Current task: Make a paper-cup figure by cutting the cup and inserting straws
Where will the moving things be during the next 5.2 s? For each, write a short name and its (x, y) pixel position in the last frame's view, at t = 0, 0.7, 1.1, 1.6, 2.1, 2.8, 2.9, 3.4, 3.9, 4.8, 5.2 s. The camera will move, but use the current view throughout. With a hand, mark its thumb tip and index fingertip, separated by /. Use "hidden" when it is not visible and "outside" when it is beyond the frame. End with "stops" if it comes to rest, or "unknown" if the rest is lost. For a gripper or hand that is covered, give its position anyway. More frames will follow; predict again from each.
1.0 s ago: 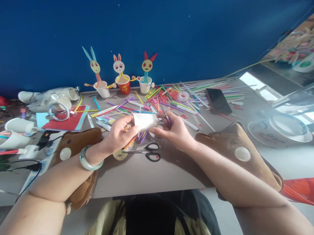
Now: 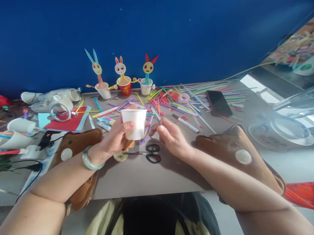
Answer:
white paper cup: (134, 123) (134, 125) (134, 124) (135, 125) (135, 126) (136, 127) (137, 128) (143, 129) (143, 133) (144, 137) (143, 136)
small thread snips: (157, 116) (154, 131) (155, 131) (156, 133) (155, 132) (156, 133) (167, 125) (161, 122) stops
left hand: (137, 121)/(142, 111) (134, 116)/(135, 107) stops
right hand: (156, 125)/(159, 133) (152, 132)/(160, 140) (153, 132)/(162, 142) (153, 135)/(161, 141) (154, 131)/(165, 143) (158, 133)/(165, 141) (158, 135)/(162, 131) (151, 130)/(157, 135) (153, 134)/(158, 135) (157, 138)/(160, 138) (155, 135)/(159, 135)

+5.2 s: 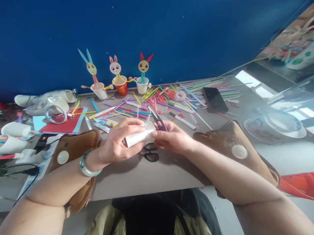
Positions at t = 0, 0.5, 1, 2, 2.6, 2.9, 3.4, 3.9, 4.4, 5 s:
white paper cup: (139, 135) (139, 131) (140, 127) (146, 128) (146, 124) (146, 123) (145, 126) (143, 123) (141, 121) (145, 119)
small thread snips: (158, 120) (159, 118) (157, 119) (168, 121) (167, 130) (169, 123) (169, 123) (168, 125) (148, 131) (152, 126)
left hand: (144, 143)/(146, 130) (145, 140)/(145, 125) (143, 136)/(142, 116) (141, 127)/(140, 132) (138, 125)/(141, 128) (140, 126)/(143, 126) (141, 132)/(144, 125) (139, 127)/(143, 122) (138, 131)/(136, 128) (142, 127)/(142, 127)
right hand: (151, 133)/(156, 133) (152, 129)/(156, 133) (148, 129)/(156, 134) (148, 130)/(166, 127) (146, 134)/(166, 131) (148, 131)/(168, 129) (148, 133)/(167, 128) (149, 129)/(166, 126) (145, 136)/(150, 135) (148, 131)/(153, 130)

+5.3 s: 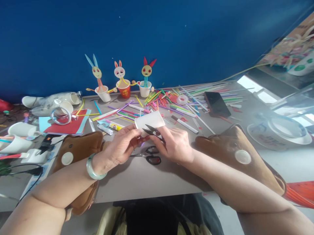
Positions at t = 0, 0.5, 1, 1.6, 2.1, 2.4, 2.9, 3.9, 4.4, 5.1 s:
left hand: (144, 129)/(147, 126) (145, 131)/(149, 126) (146, 131)/(148, 126) (145, 131)/(146, 128) (145, 131)/(147, 126) (145, 131)/(147, 125) (145, 136)/(150, 128) (147, 134)/(151, 126) stops
right hand: (151, 136)/(156, 134) (150, 136)/(157, 137) (151, 136)/(157, 138) (151, 136)/(156, 139) (151, 136)/(156, 140) (152, 134)/(156, 139) (152, 135)/(155, 138) (151, 137)/(156, 139) (151, 137)/(157, 139) (152, 138)/(158, 141)

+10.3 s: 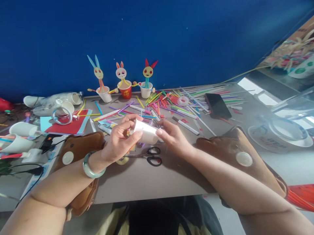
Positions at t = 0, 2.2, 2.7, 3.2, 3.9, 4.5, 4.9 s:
white paper cup: (146, 133) (150, 142) (152, 144) (153, 146) (149, 149) (147, 155) (147, 158)
small thread snips: (158, 123) (154, 135) (155, 136) (155, 137) (157, 134) (156, 140) (154, 142)
left hand: (144, 131)/(141, 136) (151, 135)/(145, 139) (152, 136)/(144, 141) (151, 137)/(143, 142) (147, 136)/(147, 135) (146, 140)/(145, 143) (146, 143)/(150, 140)
right hand: (154, 129)/(156, 131) (155, 136)/(164, 143) (156, 138)/(166, 145) (157, 139)/(167, 146) (160, 139)/(165, 140) (158, 145)/(161, 144) (157, 148)/(158, 146)

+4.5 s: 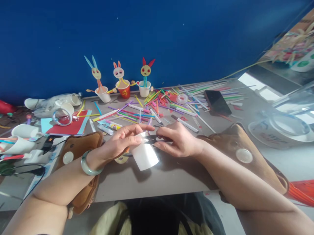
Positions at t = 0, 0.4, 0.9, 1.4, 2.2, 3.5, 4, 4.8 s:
white paper cup: (144, 153) (144, 156) (144, 158) (146, 159) (146, 161) (148, 125) (149, 130) (151, 128)
small thread snips: (154, 138) (152, 141) (151, 143) (152, 144) (152, 146) (159, 119) (168, 119) (168, 121)
left hand: (144, 139)/(142, 141) (143, 141)/(147, 138) (144, 142)/(153, 132) (144, 142)/(148, 145) (143, 144)/(144, 149) (139, 127)/(140, 126) (144, 136)/(148, 131) (146, 138)/(153, 132)
right hand: (156, 144)/(159, 142) (154, 146)/(156, 144) (154, 149)/(155, 145) (155, 150)/(156, 148) (155, 151)/(158, 152) (149, 134)/(155, 124) (155, 130)/(158, 122) (157, 129)/(155, 120)

